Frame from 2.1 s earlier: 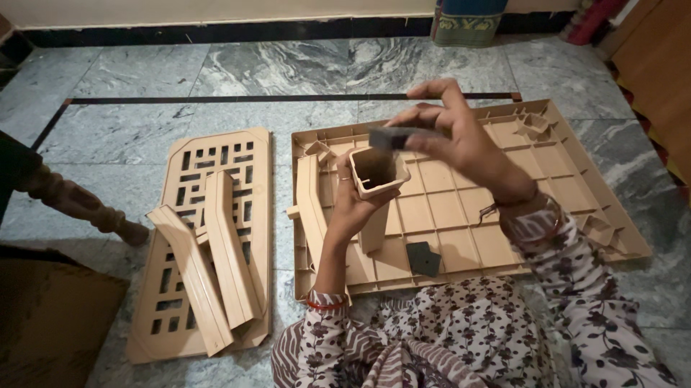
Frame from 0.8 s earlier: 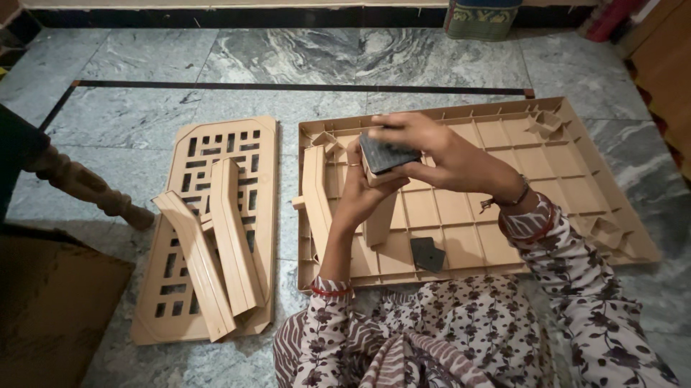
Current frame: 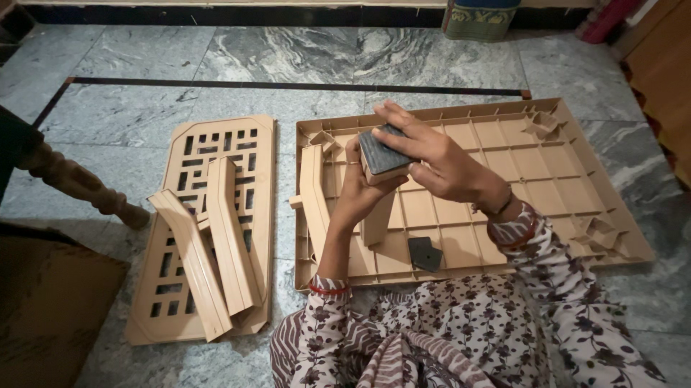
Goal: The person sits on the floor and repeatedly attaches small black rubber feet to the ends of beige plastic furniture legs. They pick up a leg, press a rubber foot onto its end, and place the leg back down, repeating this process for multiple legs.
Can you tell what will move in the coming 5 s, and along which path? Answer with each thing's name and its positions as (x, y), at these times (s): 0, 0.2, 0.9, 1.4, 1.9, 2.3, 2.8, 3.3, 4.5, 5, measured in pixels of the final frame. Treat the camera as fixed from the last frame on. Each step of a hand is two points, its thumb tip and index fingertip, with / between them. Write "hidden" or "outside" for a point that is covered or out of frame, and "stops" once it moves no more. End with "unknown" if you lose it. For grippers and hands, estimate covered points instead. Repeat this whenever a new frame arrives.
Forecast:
beige plastic furniture leg: (379, 203) (379, 203) (377, 203) (377, 205) (377, 204) (376, 204) (376, 205) (377, 203) (370, 163) (332, 131)
black square rubber foot: (385, 149) (385, 149) (384, 150) (379, 152) (378, 151) (377, 150) (378, 151) (379, 150) (344, 104) (251, 60)
left hand: (404, 180)/(370, 133) (402, 179)/(370, 135) (400, 180)/(370, 137) (400, 178)/(372, 138) (400, 179)/(369, 134) (401, 180)/(369, 136) (401, 180)/(370, 139) (400, 179)/(371, 137) (357, 161)/(325, 121) (375, 193)/(348, 166)
right hand: (418, 164)/(375, 131) (417, 167)/(377, 125) (394, 188)/(376, 138) (390, 174)/(378, 147) (388, 173)/(377, 148) (389, 171)/(379, 148) (388, 173)/(380, 148) (389, 174)/(382, 149) (366, 214)/(388, 196) (365, 205)/(397, 187)

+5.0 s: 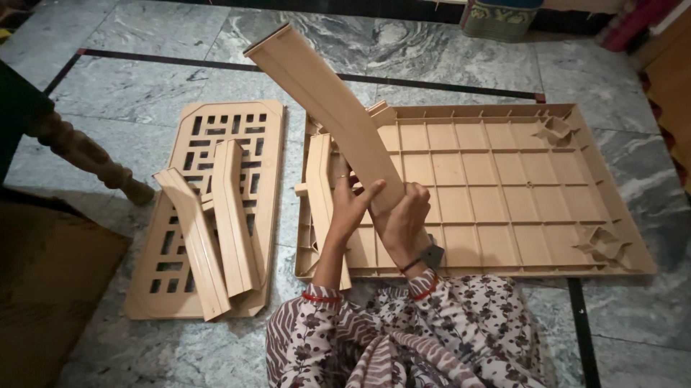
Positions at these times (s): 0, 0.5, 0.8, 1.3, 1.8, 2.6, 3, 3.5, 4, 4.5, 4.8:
beige plastic furniture leg: (343, 119) (348, 163) (377, 164) (362, 164) (366, 162) (326, 190) stops
left hand: (382, 185)/(356, 155) (322, 159)/(351, 154) (342, 143)/(368, 136) (341, 155)/(373, 143) (361, 157)/(358, 152) (317, 204)/(311, 197) (312, 203)/(308, 197) (312, 202)/(309, 198) (312, 203)/(307, 198) (313, 207)/(297, 193) (314, 208)/(297, 193)
right hand: (371, 196)/(404, 179) (399, 232)/(399, 193) (438, 188)/(396, 182) (409, 194)/(392, 169) (384, 213)/(390, 194) (325, 214)/(324, 209) (324, 211)/(322, 208) (323, 209)/(322, 208) (323, 211)/(327, 208) (317, 214)/(338, 190) (316, 213)/(335, 185)

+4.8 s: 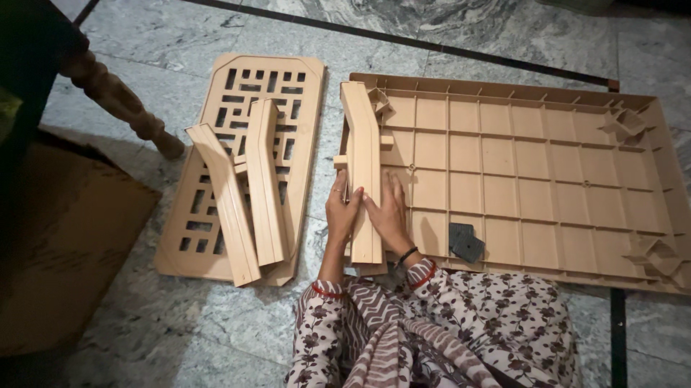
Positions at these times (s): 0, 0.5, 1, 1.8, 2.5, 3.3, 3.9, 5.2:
beige plastic furniture leg: (265, 181) (265, 181) (265, 181) (265, 181) (258, 175) (255, 167) (256, 145) (498, 182)
left hand: (360, 189)/(343, 170) (353, 188)/(340, 173) (329, 189)/(315, 170) (330, 190)/(314, 171) (245, 213)/(228, 203) (238, 209)/(234, 201) (237, 197)/(233, 188) (525, 202)/(537, 164)
right hand: (363, 195)/(387, 167) (357, 196)/(378, 166) (344, 200)/(366, 172) (340, 201)/(364, 173) (250, 214)/(267, 192) (229, 213)/(257, 192) (229, 203)/(262, 173) (555, 167)/(522, 157)

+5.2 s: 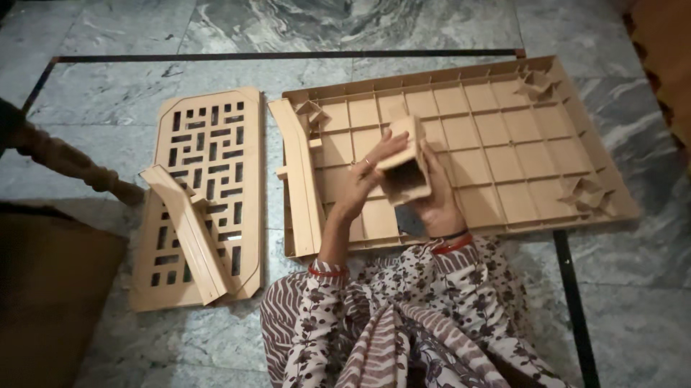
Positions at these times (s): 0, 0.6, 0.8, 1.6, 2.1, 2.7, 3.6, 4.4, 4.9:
beige plastic furniture leg: (404, 162) (403, 159) (385, 149) (405, 138) (394, 139) (350, 132) (375, 138) (359, 138) (350, 144)
left hand: (385, 178)/(402, 142) (414, 180)/(394, 131) (406, 165)/(372, 121) (415, 158)/(379, 100) (403, 152)/(346, 105) (344, 132)/(298, 98) (258, 164)/(242, 171) (253, 175)/(262, 150) (278, 177)/(273, 142)
right hand: (423, 141)/(399, 137) (434, 149)/(402, 149) (413, 155)/(428, 137) (387, 147)/(423, 113) (375, 157)/(418, 118) (366, 182)/(397, 135) (418, 156)/(427, 146) (455, 155)/(463, 128) (471, 145)/(449, 126)

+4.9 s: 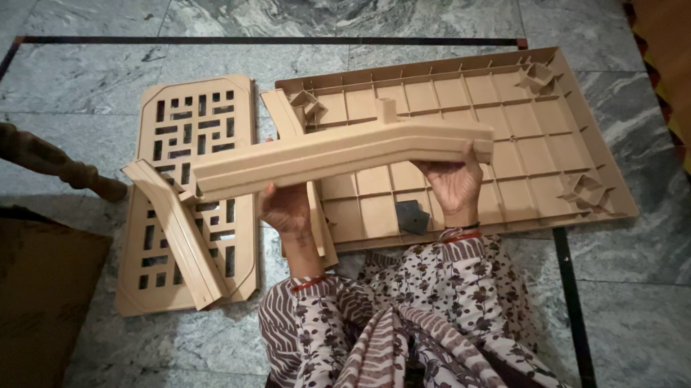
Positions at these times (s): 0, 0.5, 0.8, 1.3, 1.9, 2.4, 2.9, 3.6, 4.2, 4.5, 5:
beige plastic furniture leg: (345, 151) (416, 122) (438, 150) (409, 164) (385, 164) (385, 164) (376, 164) (380, 160) stops
black square rubber foot: (415, 220) (415, 220) (415, 220) (415, 220) (415, 220) (415, 220) (404, 223) (403, 220) (452, 136) (469, 121) (470, 117)
left hand: (271, 188)/(264, 152) (318, 134)/(316, 127) (366, 149)/(370, 145) (402, 189)/(361, 119) (395, 184)/(359, 127) (403, 174)/(354, 111) (398, 165)/(346, 104) (399, 161)/(356, 101) (394, 158)/(347, 101) (397, 157)/(352, 100) (399, 161)/(355, 104)
right hand: (469, 149)/(445, 129) (511, 163)/(528, 131) (436, 188)/(485, 132) (392, 194)/(410, 126) (379, 179)/(419, 105) (393, 200)/(393, 174) (394, 220)/(399, 189) (397, 238)/(395, 204) (483, 115)/(440, 103) (502, 97)/(450, 81) (504, 96)/(452, 71)

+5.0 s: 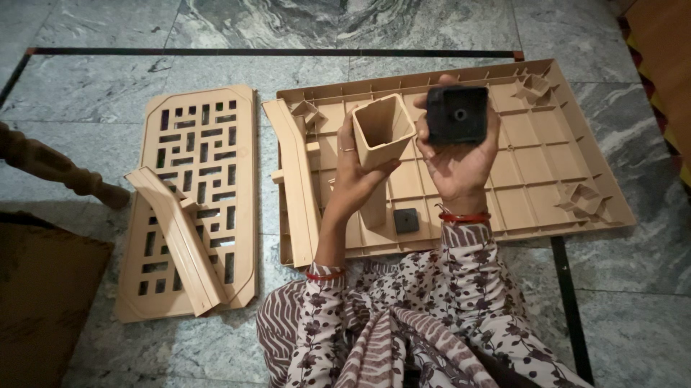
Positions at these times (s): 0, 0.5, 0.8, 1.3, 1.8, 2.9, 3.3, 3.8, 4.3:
black square rubber foot: (457, 114) (392, 111) (367, 126) (367, 121) (357, 126) (352, 103) (344, 102) (344, 108) (358, 89)
left hand: (397, 165)/(355, 109) (393, 170)/(359, 110) (402, 168)/(359, 113) (403, 159)/(356, 112) (404, 149)/(353, 133) (391, 144)/(333, 93) (392, 145)/(335, 93) (395, 147)/(336, 96) (397, 151)/(341, 97)
right hand: (498, 100)/(447, 77) (395, 139)/(407, 63) (377, 146)/(374, 83) (374, 130)/(390, 79) (371, 142)/(374, 85) (398, 127)/(386, 105) (385, 135)/(384, 100) (376, 140)/(375, 83) (382, 119)/(387, 69)

